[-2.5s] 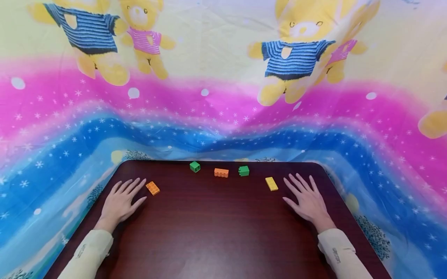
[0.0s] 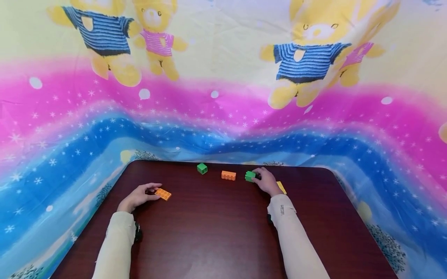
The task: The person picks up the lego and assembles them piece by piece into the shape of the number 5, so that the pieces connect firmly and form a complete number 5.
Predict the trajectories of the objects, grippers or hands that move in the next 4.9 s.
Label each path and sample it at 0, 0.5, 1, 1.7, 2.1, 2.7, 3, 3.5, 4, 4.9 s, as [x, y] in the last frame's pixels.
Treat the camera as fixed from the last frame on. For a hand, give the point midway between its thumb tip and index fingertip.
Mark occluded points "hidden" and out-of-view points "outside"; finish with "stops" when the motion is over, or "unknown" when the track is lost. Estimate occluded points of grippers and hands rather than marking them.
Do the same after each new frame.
flat orange lego plate: [163, 194] [166, 193] [165, 193] [171, 190] [183, 192] [205, 201] [216, 209] [225, 224] [226, 231] [225, 232]
left hand: [162, 192] [162, 194] [162, 195] [167, 193] [180, 193] [201, 203] [212, 211] [221, 226] [222, 233] [221, 235]

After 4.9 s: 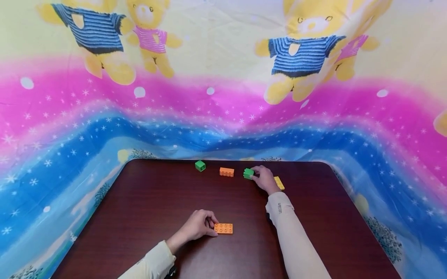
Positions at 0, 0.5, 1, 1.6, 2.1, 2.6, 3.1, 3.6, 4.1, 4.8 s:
green square lego brick: [249, 174] [249, 173] [248, 173] [246, 176] [242, 181] [239, 188] [240, 197] [238, 204] [238, 210] [236, 217]
right hand: [253, 173] [249, 172] [248, 173] [245, 176] [242, 181] [239, 188] [241, 198] [241, 205] [237, 211] [238, 221]

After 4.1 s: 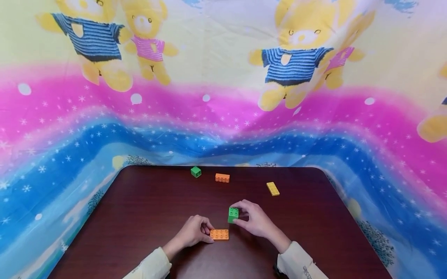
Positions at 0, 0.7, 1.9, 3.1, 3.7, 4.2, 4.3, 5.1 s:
green square lego brick: [233, 215] [232, 222] [228, 231] stops
right hand: [233, 216] [234, 225] [231, 234] [226, 233] stops

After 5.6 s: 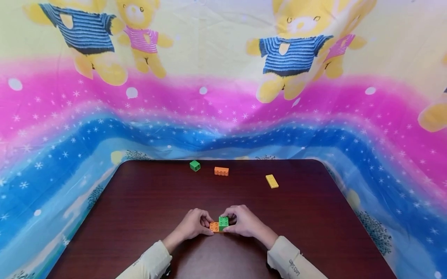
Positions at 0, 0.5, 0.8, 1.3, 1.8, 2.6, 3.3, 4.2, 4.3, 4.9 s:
right hand: [223, 227] [223, 227] [223, 227] [223, 227] [223, 227] [223, 227] [222, 228] [223, 226] [223, 225] [234, 199]

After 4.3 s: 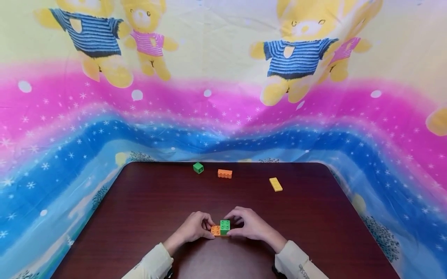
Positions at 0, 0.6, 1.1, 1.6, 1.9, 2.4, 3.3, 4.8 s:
thick orange lego brick: [225, 174] [225, 174] [225, 174] [224, 174] [225, 175] [226, 178] [230, 185] [234, 184]
right hand: [227, 228] [238, 202] [233, 174] [231, 173] [230, 175] [232, 177] [235, 183] [239, 185]

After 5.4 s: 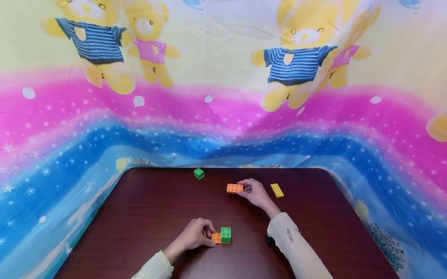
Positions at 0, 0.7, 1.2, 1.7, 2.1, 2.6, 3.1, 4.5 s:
thick orange lego brick: [235, 188] [233, 199] [232, 208] [232, 216] [229, 223] [225, 227] [223, 228] [221, 230]
right hand: [240, 189] [238, 200] [237, 210] [237, 219] [234, 226] [231, 230] [229, 230] [225, 232]

